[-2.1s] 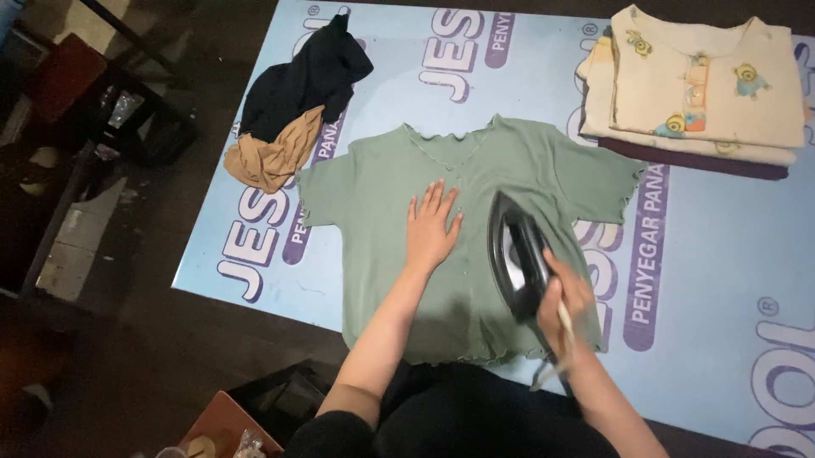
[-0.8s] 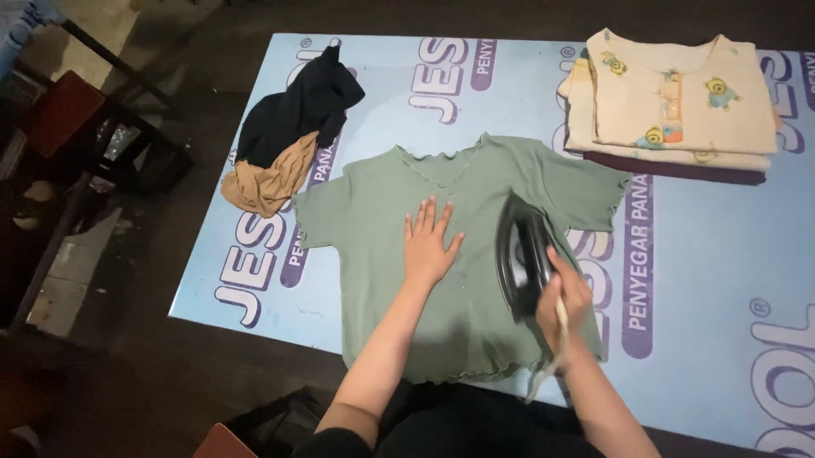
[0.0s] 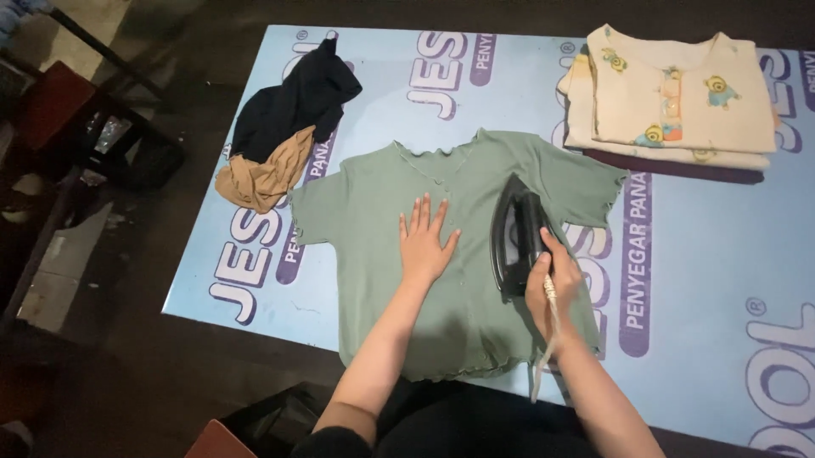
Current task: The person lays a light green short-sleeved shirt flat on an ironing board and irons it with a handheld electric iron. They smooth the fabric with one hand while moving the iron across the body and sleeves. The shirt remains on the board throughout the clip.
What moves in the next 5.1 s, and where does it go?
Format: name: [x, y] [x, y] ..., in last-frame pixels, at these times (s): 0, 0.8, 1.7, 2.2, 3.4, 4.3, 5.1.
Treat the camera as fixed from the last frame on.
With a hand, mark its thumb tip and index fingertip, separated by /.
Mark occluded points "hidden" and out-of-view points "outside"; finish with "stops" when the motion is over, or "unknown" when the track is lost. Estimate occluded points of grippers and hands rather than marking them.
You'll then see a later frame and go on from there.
black electric iron: [520, 237] [520, 263] [513, 259] [520, 269] [524, 251] [523, 253] [567, 289]
left hand: [459, 231]/[446, 203] [459, 231]/[446, 203] [455, 229]/[446, 203] [456, 230]/[446, 203] [456, 229]/[446, 203] [457, 231]/[447, 204] [469, 248]/[459, 216]
right hand: [552, 259]/[543, 239] [550, 290]/[541, 273] [544, 286]/[533, 267] [551, 298]/[542, 276] [527, 281]/[546, 256] [534, 280]/[545, 258] [579, 318]/[600, 303]

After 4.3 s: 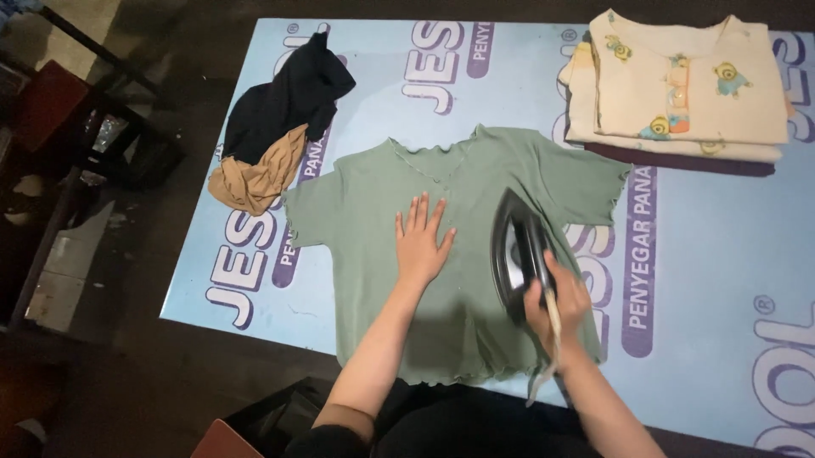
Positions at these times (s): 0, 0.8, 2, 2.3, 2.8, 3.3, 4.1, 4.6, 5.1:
black electric iron: [521, 253] [566, 291] [526, 240] [525, 220] [533, 232] [538, 251] [533, 235] [532, 251] [533, 272]
left hand: [454, 230]/[443, 202] [467, 247]/[456, 214] [408, 185]/[391, 159] [408, 187]/[397, 165] stops
right hand: [533, 281]/[544, 258] [578, 320]/[600, 305] [532, 263]/[541, 242] [537, 240]/[543, 220] [545, 254]/[553, 236] [548, 279]/[560, 260] [539, 258]/[553, 243] [536, 281]/[551, 262] [537, 307]/[554, 286]

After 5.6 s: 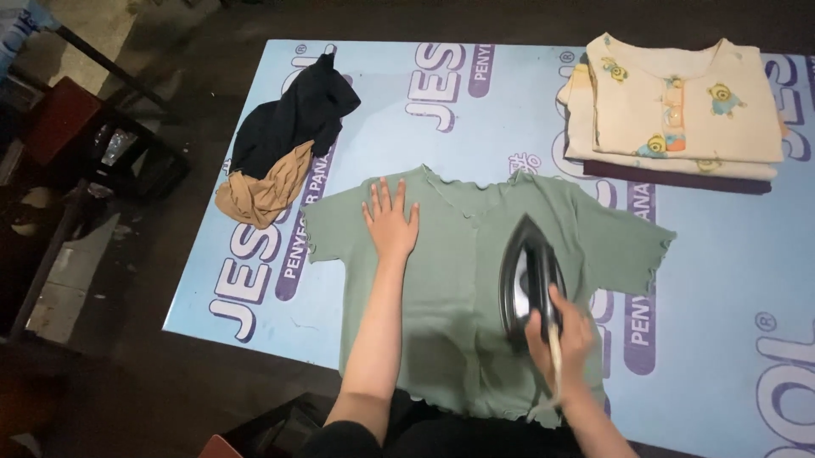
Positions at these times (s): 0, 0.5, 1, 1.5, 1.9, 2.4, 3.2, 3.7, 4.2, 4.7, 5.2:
black electric iron: [531, 280] [532, 258] [529, 266] [526, 284] [523, 289] [521, 268] [519, 300] [520, 291] [522, 264] [523, 270] [525, 285]
right hand: [536, 312]/[551, 294] [536, 285]/[551, 268] [534, 295]/[548, 276] [531, 318]/[545, 296] [524, 320]/[541, 300] [518, 299]/[538, 279] [517, 335]/[537, 312] [516, 326]/[536, 304] [516, 295]/[541, 274] [524, 300]/[541, 280] [526, 319]/[545, 299]

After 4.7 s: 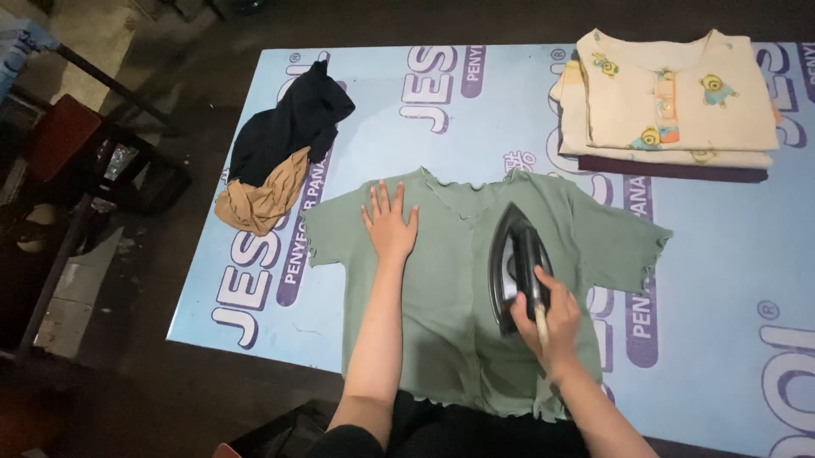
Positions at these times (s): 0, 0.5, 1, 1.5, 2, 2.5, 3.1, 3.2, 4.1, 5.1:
black electric iron: [520, 267] [522, 282] [519, 299] [516, 301] [514, 275] [514, 264] [521, 271] [520, 264] [526, 293] [525, 282]
right hand: [522, 297]/[538, 277] [524, 316]/[542, 295] [520, 333]/[538, 311] [513, 337]/[529, 316] [513, 305]/[530, 283] [522, 292]/[534, 272] [528, 302]/[541, 278] [524, 292]/[539, 272] [529, 328]/[546, 307] [532, 309]/[545, 287]

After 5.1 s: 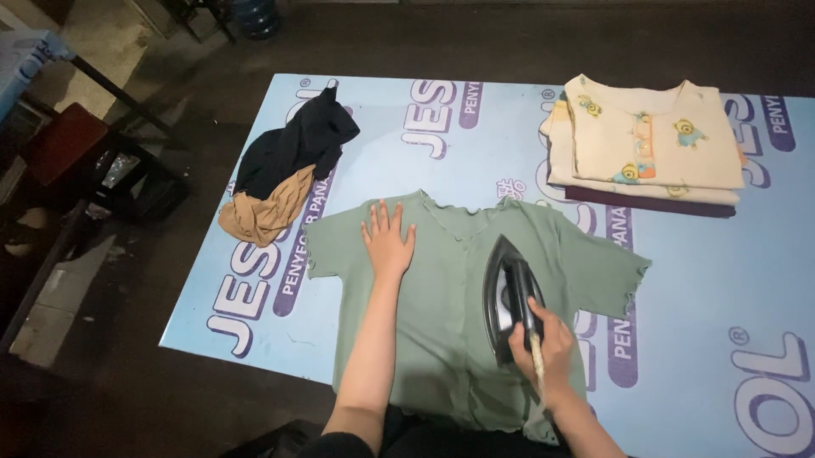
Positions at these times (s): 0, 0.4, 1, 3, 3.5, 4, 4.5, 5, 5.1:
black electric iron: [513, 299] [514, 308] [512, 310] [510, 291] [511, 291] [509, 276] [510, 284] [520, 311] [518, 302]
right hand: [519, 325]/[532, 304] [516, 340]/[533, 318] [512, 342]/[530, 319] [511, 316]/[525, 297] [517, 318]/[531, 298] [514, 300]/[529, 281] [516, 312]/[530, 289] [528, 343]/[541, 320] [525, 332]/[539, 310]

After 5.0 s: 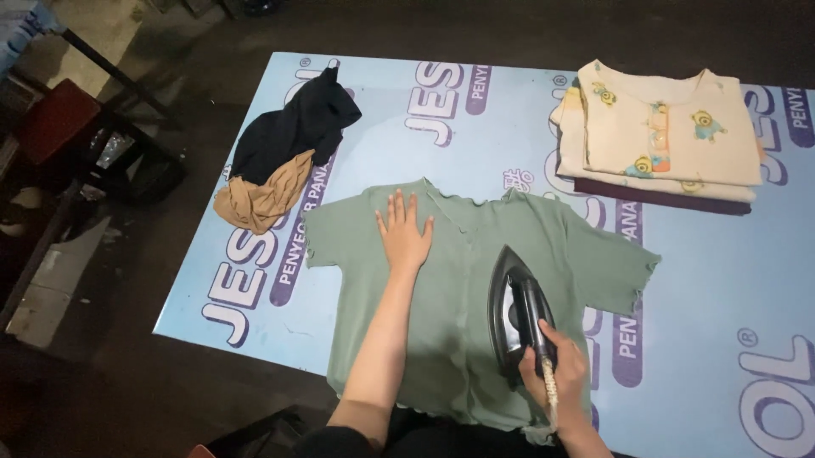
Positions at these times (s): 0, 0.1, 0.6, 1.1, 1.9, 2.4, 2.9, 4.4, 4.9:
black electric iron: [521, 314] [519, 304] [520, 317] [517, 306] [521, 312] [526, 309] [523, 294] [543, 310] [543, 297]
right hand: [527, 348]/[542, 324] [525, 335]/[540, 314] [521, 351]/[539, 327] [519, 342]/[539, 320] [533, 350]/[546, 327] [534, 348]/[548, 326] [532, 332]/[545, 309] [562, 348]/[570, 326] [555, 330]/[569, 311]

